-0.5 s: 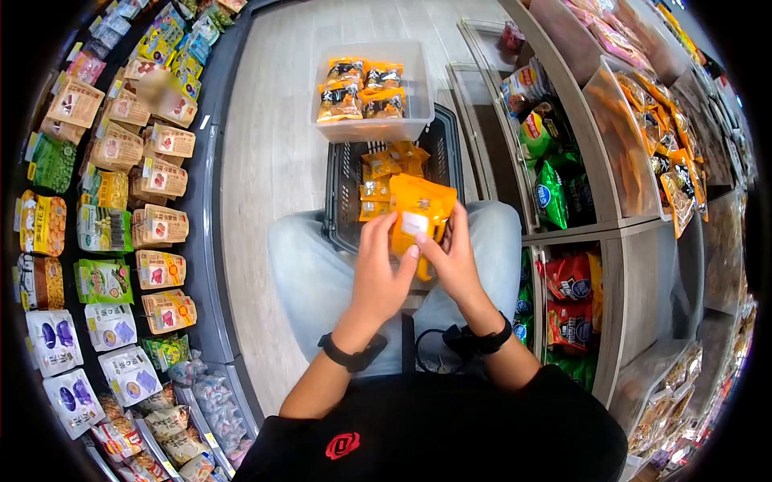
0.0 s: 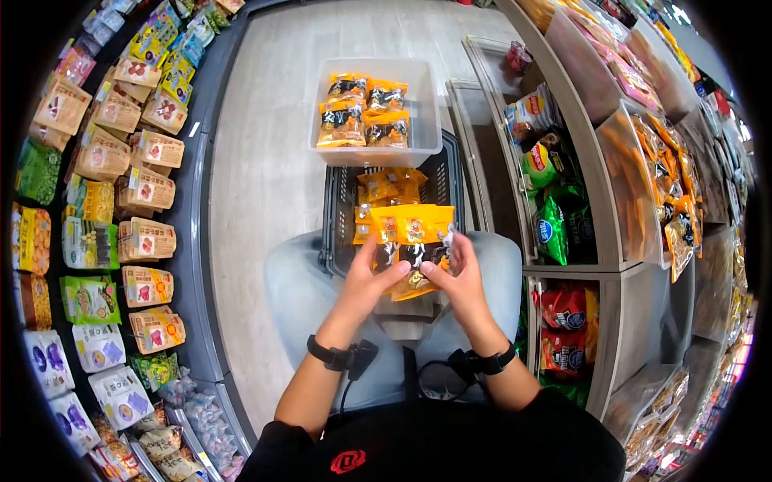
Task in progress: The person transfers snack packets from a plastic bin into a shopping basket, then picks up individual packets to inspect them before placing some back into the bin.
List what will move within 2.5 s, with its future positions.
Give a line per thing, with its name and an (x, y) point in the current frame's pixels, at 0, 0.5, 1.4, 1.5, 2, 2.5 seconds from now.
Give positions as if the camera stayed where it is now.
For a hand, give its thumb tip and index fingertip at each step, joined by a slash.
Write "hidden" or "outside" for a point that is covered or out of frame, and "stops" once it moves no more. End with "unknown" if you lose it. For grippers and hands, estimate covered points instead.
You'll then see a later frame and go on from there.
orange and black snack packet: (425, 247) (408, 96) (368, 90) stops
orange and black snack packet: (388, 241) (381, 169) (362, 159) (368, 154) (391, 127) (367, 119)
left hand: (403, 259)/(390, 227) (381, 174)/(378, 167) (359, 158)/(356, 145) (363, 157)/(361, 144) (352, 154)/(350, 139) (347, 151)/(350, 141)
right hand: (427, 258)/(447, 226) (416, 100)/(417, 97) (378, 137)/(384, 129) (370, 155)/(375, 136) (391, 122)/(407, 109) (389, 121)/(391, 111)

